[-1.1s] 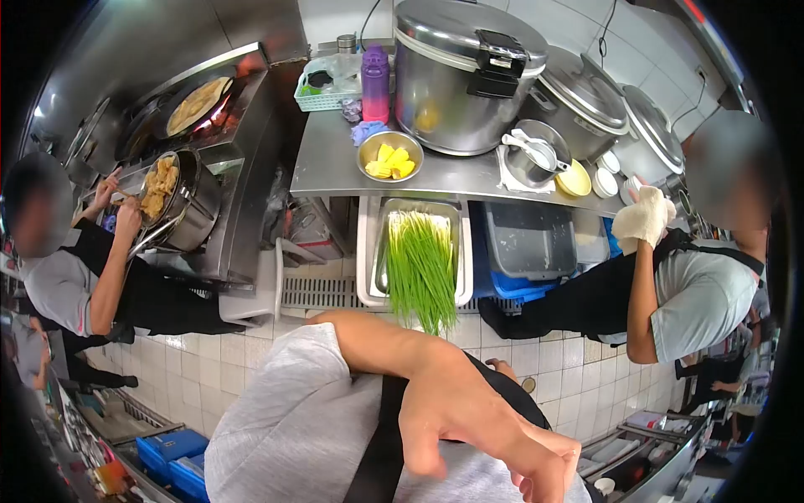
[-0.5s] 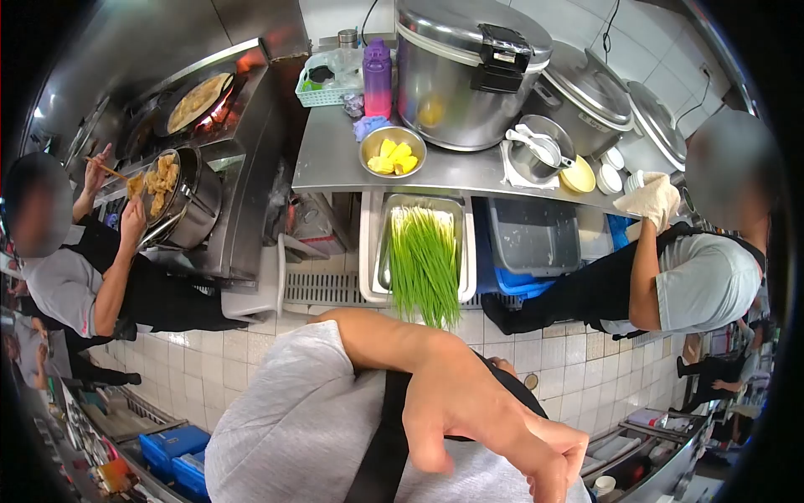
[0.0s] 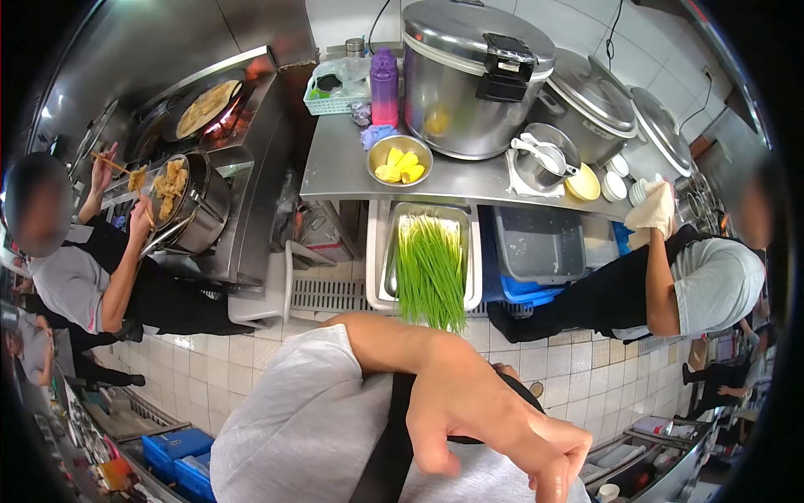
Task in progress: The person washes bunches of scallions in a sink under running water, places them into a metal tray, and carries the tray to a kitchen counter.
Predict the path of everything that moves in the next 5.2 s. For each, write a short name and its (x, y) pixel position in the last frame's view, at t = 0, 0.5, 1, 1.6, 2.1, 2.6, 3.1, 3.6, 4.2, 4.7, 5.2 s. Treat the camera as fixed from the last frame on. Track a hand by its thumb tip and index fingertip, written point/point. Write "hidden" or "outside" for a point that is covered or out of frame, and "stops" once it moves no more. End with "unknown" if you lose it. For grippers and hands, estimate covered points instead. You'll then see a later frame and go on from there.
crumpled gray-purple wrapper: (361, 113) (361, 113) (361, 113) (361, 113) (361, 113) (361, 113) (393, 54) (385, 68) (379, 152) (600, 351) outside
left hand: (461, 498)/outside outside (464, 481)/outside outside (524, 303)/(511, 298) (379, 154)/(369, 135) (371, 117)/(373, 107) (353, 120)/(355, 112) (320, 174)/(325, 167) (442, 269)/(445, 255) (544, 396)/(551, 398)

